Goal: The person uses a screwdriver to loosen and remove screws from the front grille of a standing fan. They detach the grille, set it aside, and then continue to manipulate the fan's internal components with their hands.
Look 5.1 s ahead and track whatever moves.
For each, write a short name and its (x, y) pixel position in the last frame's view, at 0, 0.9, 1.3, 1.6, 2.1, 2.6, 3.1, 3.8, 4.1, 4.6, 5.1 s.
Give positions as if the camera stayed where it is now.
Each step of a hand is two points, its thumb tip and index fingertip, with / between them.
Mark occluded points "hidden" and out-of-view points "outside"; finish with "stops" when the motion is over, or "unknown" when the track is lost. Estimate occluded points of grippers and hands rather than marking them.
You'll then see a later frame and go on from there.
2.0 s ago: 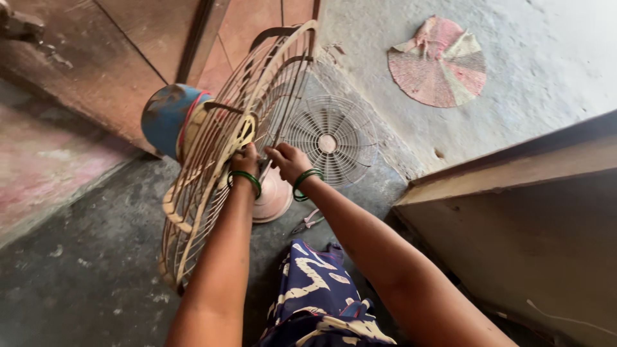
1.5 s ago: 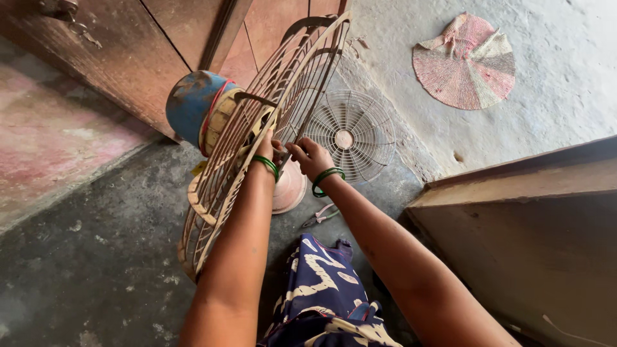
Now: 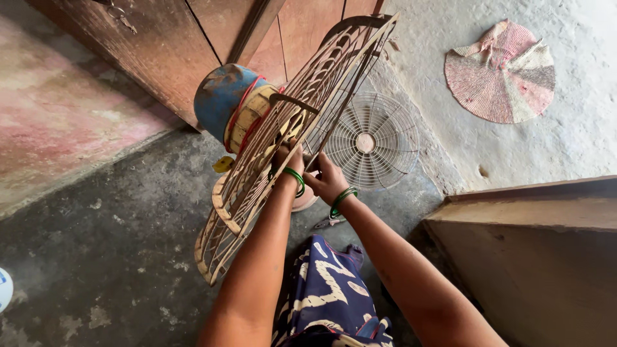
right hand: (302, 173)/(313, 165) (310, 170)/(320, 148) (302, 179)/(315, 156) (307, 172)/(321, 157) (316, 152)/(313, 160) (317, 151)/(312, 161) (327, 141)/(317, 164) (322, 149)/(312, 162) (317, 156)/(313, 169) stops

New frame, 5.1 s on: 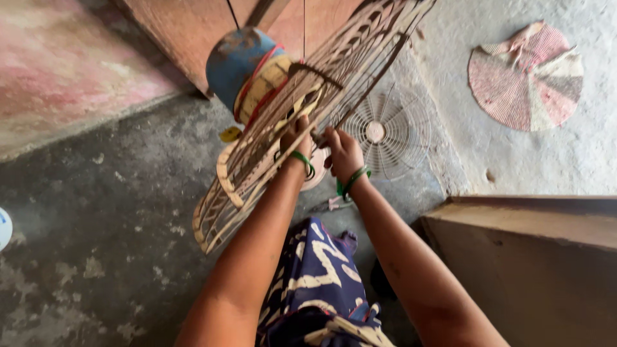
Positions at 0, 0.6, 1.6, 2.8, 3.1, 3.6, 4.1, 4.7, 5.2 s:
standing fan with blue motor: (287, 108) (287, 102) (284, 103) (290, 104) (292, 105) (265, 100) (284, 108) (253, 121) (254, 109)
left hand: (303, 113)/(311, 124) (301, 110)/(301, 122) (296, 109)/(307, 127) (305, 108)/(313, 127) (319, 145)/(312, 140) (318, 192)/(329, 193) (303, 5)/(313, 23) (375, 124)/(369, 128) (314, 126)/(317, 116)
right hand: (330, 127)/(322, 140) (325, 126)/(320, 139) (312, 132)/(322, 129) (308, 146)/(310, 146) (313, 138)/(316, 134) (294, 138)/(298, 137) (294, 148)/(304, 150) (280, 165)/(286, 168) (267, 152)/(282, 152)

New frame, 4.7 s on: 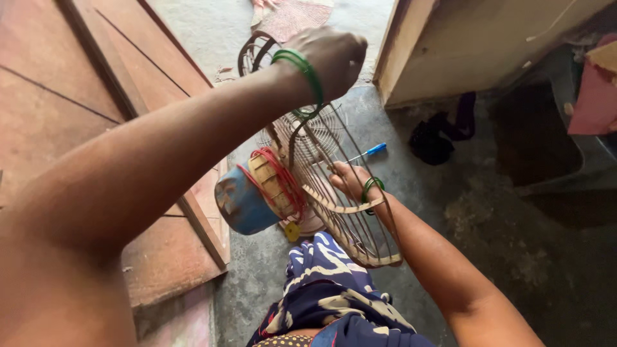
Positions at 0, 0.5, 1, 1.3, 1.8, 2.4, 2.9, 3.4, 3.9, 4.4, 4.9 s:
standing fan with blue motor: (294, 181) (276, 181) (277, 196) (275, 197) (275, 209) (277, 198) (248, 150) stops
green-handled screwdriver: hidden hidden hidden hidden hidden hidden (377, 206) (399, 179) (406, 178) (428, 133) (395, 107)
left hand: (353, 56)/(351, 66) (317, 129)/(308, 125) (306, 160)/(299, 163) (306, 173)/(301, 178) (298, 189)/(297, 193) (316, 172)/(315, 180) (365, 122)/(368, 134) (368, 76)/(382, 80) (316, 120)/(336, 116) (353, 174)/(354, 161) (340, 160)/(335, 150)
right hand: (335, 178)/(337, 176) (321, 183)/(324, 172) (326, 181)/(333, 175) (328, 185)/(332, 172) (327, 176)/(332, 166) (326, 170)/(326, 153) (355, 165)/(349, 154) (377, 152)/(363, 139) (374, 154)/(354, 144) (390, 121)/(369, 121) (357, 108)/(343, 110)

